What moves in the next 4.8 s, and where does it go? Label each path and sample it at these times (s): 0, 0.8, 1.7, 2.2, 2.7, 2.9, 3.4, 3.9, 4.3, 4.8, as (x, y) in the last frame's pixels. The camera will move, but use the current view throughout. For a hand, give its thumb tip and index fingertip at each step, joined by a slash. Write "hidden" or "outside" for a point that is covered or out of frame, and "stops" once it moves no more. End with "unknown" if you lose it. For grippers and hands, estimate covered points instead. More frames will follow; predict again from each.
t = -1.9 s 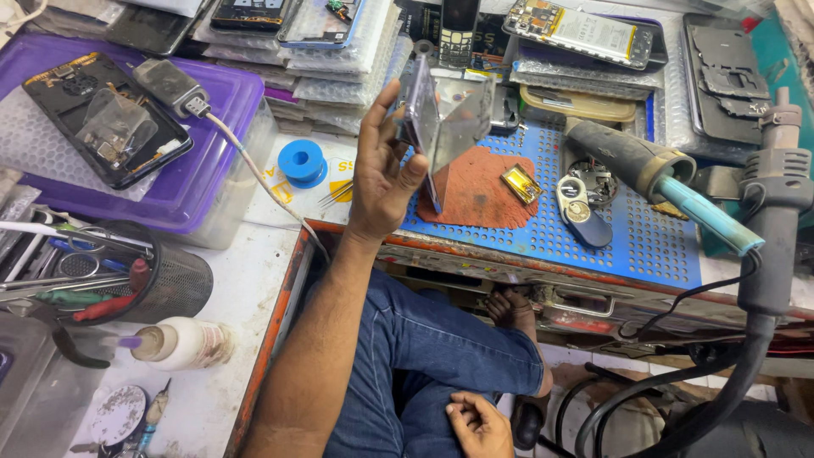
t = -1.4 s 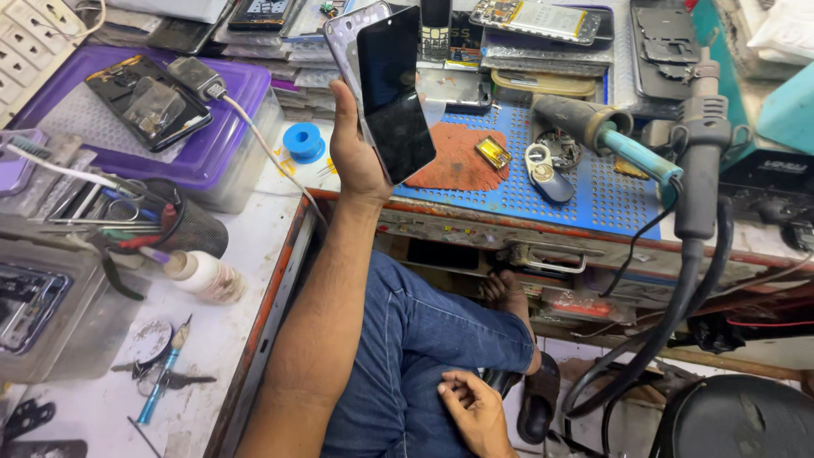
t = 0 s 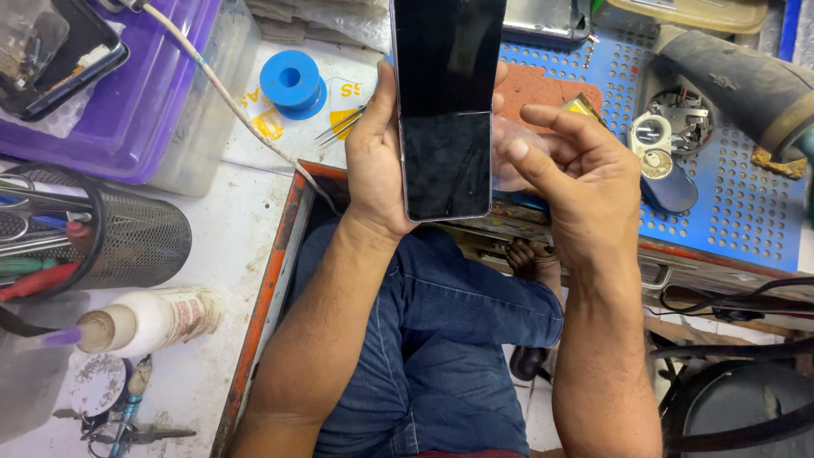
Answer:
purple foldable phone with loose black screen: (446, 108) (449, 111) (504, 52) (525, 82) (541, 93) (522, 69) (512, 62) (517, 54) (461, 75) (451, 91)
thin clear plastic pry card: (511, 155) (515, 165) hidden hidden hidden hidden hidden hidden (538, 124) (532, 148)
left hand: (376, 62)/(469, 58) (380, 67)/(474, 67) (557, 40)/outside outside (618, 1)/outside (568, 4)/outside (540, 32)/outside (520, 34)/outside (367, 10)/(488, 3) (368, 30)/(482, 12)
right hand: (516, 147)/(529, 114) (512, 156)/(527, 123) (550, 164)/(586, 115) (543, 170)/(574, 134) (547, 167)/(581, 129) (551, 173)/(584, 125) (555, 175)/(587, 129) (550, 182)/(586, 136) (550, 185)/(586, 138) (566, 205)/(625, 144)

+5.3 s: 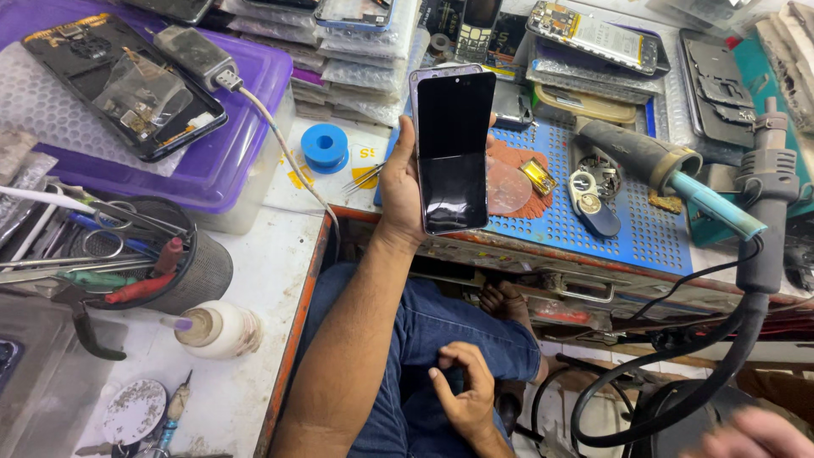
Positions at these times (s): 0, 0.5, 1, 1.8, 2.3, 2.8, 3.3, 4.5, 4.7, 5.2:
purple foldable phone with loose black screen: (452, 153) (450, 156) (456, 158) (502, 159) (499, 152) (499, 152) (492, 154) (490, 154) (488, 159) (498, 155)
thin clear plastic pry card: (505, 188) (505, 192) (508, 192) hidden hidden hidden (447, 210) hidden hidden hidden
left hand: (399, 114)/(471, 110) (400, 120)/(471, 116) (404, 123)/(475, 118) (541, 174)/(464, 86) (542, 159)/(461, 96) (490, 110)/(471, 90) (464, 98)/(466, 97) (460, 101)/(461, 92) (460, 100)/(459, 94) (472, 103)/(469, 93)
right hand: (434, 369)/(444, 350) (432, 370)/(437, 356) (433, 371)/(436, 357) (486, 270)/(517, 235) (512, 234)/(519, 220) (521, 227)/(525, 214) (532, 227)/(533, 217) (524, 230)/(537, 204) (522, 235)/(530, 211) (531, 234)/(535, 221)

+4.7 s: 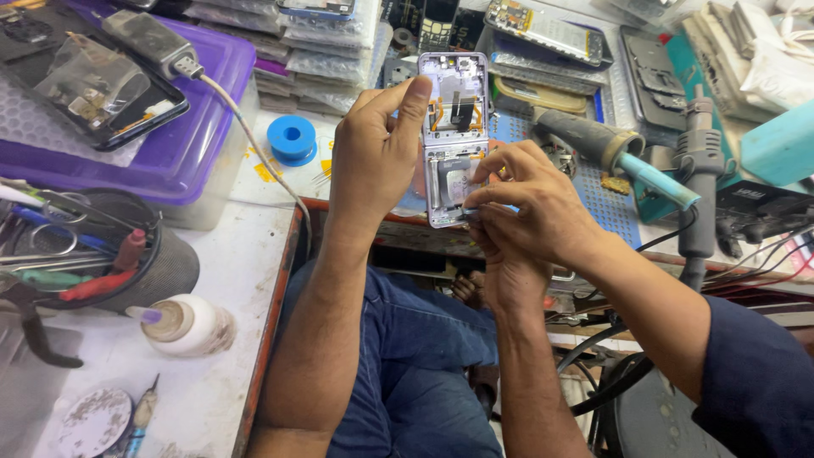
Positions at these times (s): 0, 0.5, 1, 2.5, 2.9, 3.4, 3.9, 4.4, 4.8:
purple foldable phone with loose black screen: (455, 141) (464, 138) (479, 138) (450, 139) (444, 141) (453, 153) (461, 166) (461, 171) (454, 171)
thin clear plastic pry card: hidden hidden hidden (495, 160) (495, 163) (492, 186) stops
left hand: (426, 79)/(425, 77) (438, 82)/(434, 75) (477, 99)/(451, 77) (378, 81)/(427, 59) (364, 76)/(431, 62) (381, 70)/(473, 93) (398, 84)/(499, 127) (397, 94)/(480, 109) (402, 95)/(484, 112)
right hand: (490, 216)/(496, 193) (498, 216)/(502, 204) (501, 221)/(509, 210) (434, 260)/(505, 203) (538, 201)/(569, 173) (507, 189)/(505, 175) (509, 189)/(507, 174) (512, 182)/(512, 168) (516, 171)/(524, 163)

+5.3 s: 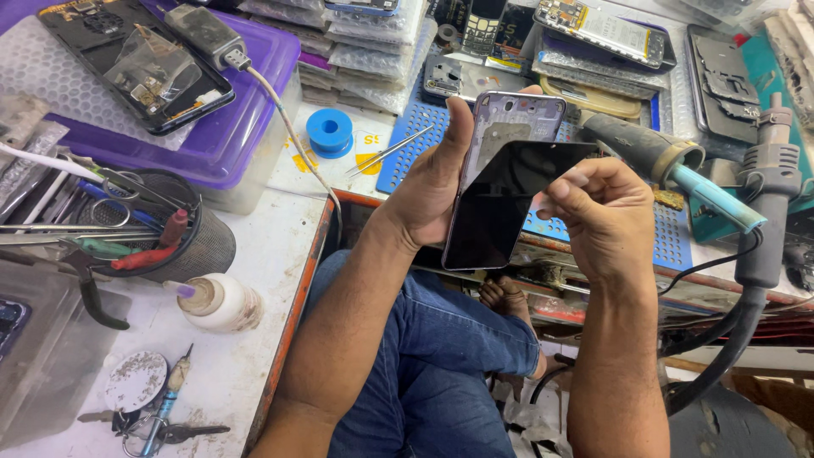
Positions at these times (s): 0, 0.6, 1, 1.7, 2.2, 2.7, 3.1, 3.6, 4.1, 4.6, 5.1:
purple foldable phone with loose black screen: (499, 187) (494, 183) (493, 180) (490, 178) (490, 176) (485, 179) (477, 174) (490, 182) (527, 168) (534, 176) (543, 165)
thin clear plastic pry card: (538, 206) (534, 208) (532, 208) (524, 217) (526, 213) (525, 217) (519, 205) hidden hidden hidden hidden
left hand: (451, 103)/(535, 103) (438, 101)/(529, 106) (436, 86)/(527, 133) (429, 89)/(521, 90) (431, 90)/(522, 88) (428, 87)/(514, 84) (429, 89)/(508, 76) (468, 122)/(449, 63) (508, 137)/(484, 76) (506, 140)/(493, 78) (562, 188)/(504, 77)
right hand: (563, 184)/(574, 176) (532, 208)/(543, 192) (540, 209)/(544, 186) (531, 218)/(538, 206) (531, 222)/(538, 207) (524, 226)/(531, 213) (524, 221)/(537, 190) (486, 267)/(507, 199) (578, 254)/(498, 222) (581, 261)/(502, 226) (594, 249)/(516, 212)

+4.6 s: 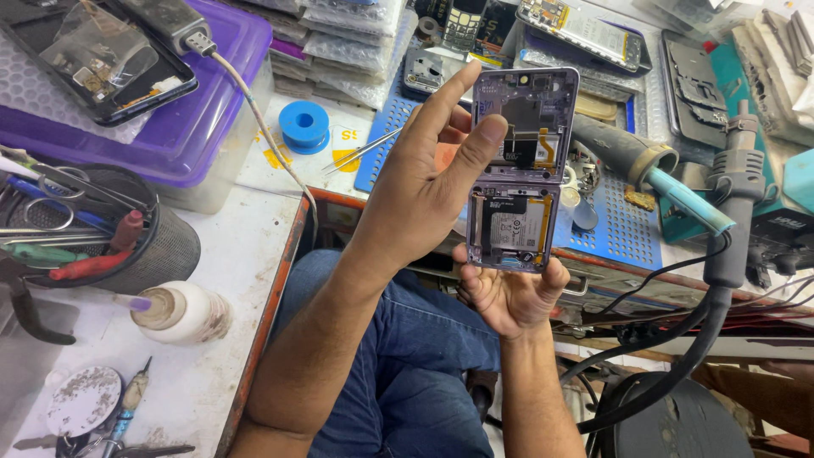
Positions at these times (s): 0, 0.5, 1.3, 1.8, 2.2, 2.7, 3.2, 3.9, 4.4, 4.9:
purple foldable phone with loose black screen: (519, 176) (528, 164) (573, 162) (577, 166) (516, 171) (437, 175) (441, 191) stops
thin clear plastic pry card: hidden hidden hidden hidden (530, 242) (474, 182) (483, 219) (487, 226) stops
left hand: (496, 138)/(481, 70) (552, 191)/(494, 70) (562, 276)/(558, 247) (560, 284)/(542, 271) (528, 198)/(475, 88) (397, 115)/(451, 100) (371, 107)/(473, 130) (377, 103)/(472, 135) (382, 105)/(467, 138) (380, 111)/(468, 132)
right hand: (561, 262)/(482, 225) (574, 250)/(497, 210) (602, 263)/(555, 210) (604, 270)/(557, 220) (513, 270)/(501, 212) (434, 278)/(501, 196) (499, 219)/(492, 202) (491, 225)/(492, 210) (493, 229)/(497, 214) (499, 229)/(504, 216)

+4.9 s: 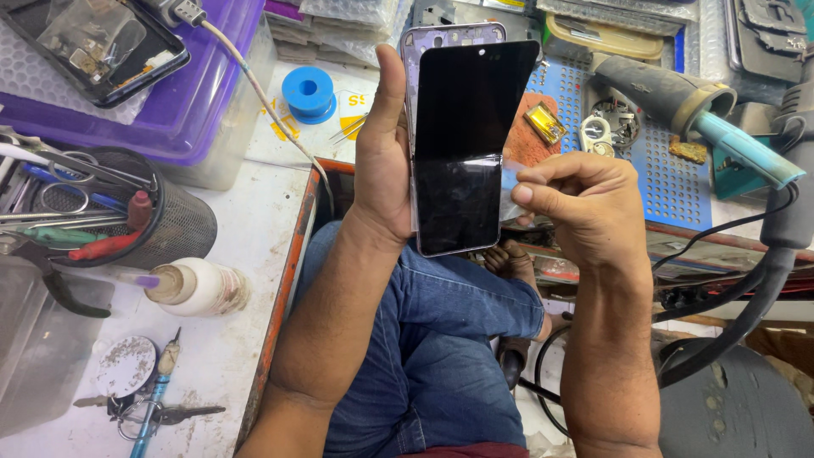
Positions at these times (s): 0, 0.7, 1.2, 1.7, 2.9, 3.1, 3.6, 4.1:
thin clear plastic pry card: (510, 187) (504, 193) (503, 199) stops
left hand: (379, 61)/(480, 78) (381, 57)/(479, 82) (373, 61)/(484, 104) (376, 60)/(481, 98) (375, 57)/(459, 82) (377, 63)/(461, 80) (383, 63)/(462, 90) (383, 63)/(463, 93)
right hand: (523, 190)/(529, 176) (515, 193)/(522, 177) (509, 199)/(517, 182) (511, 198)/(517, 184) (502, 203)/(508, 187) stops

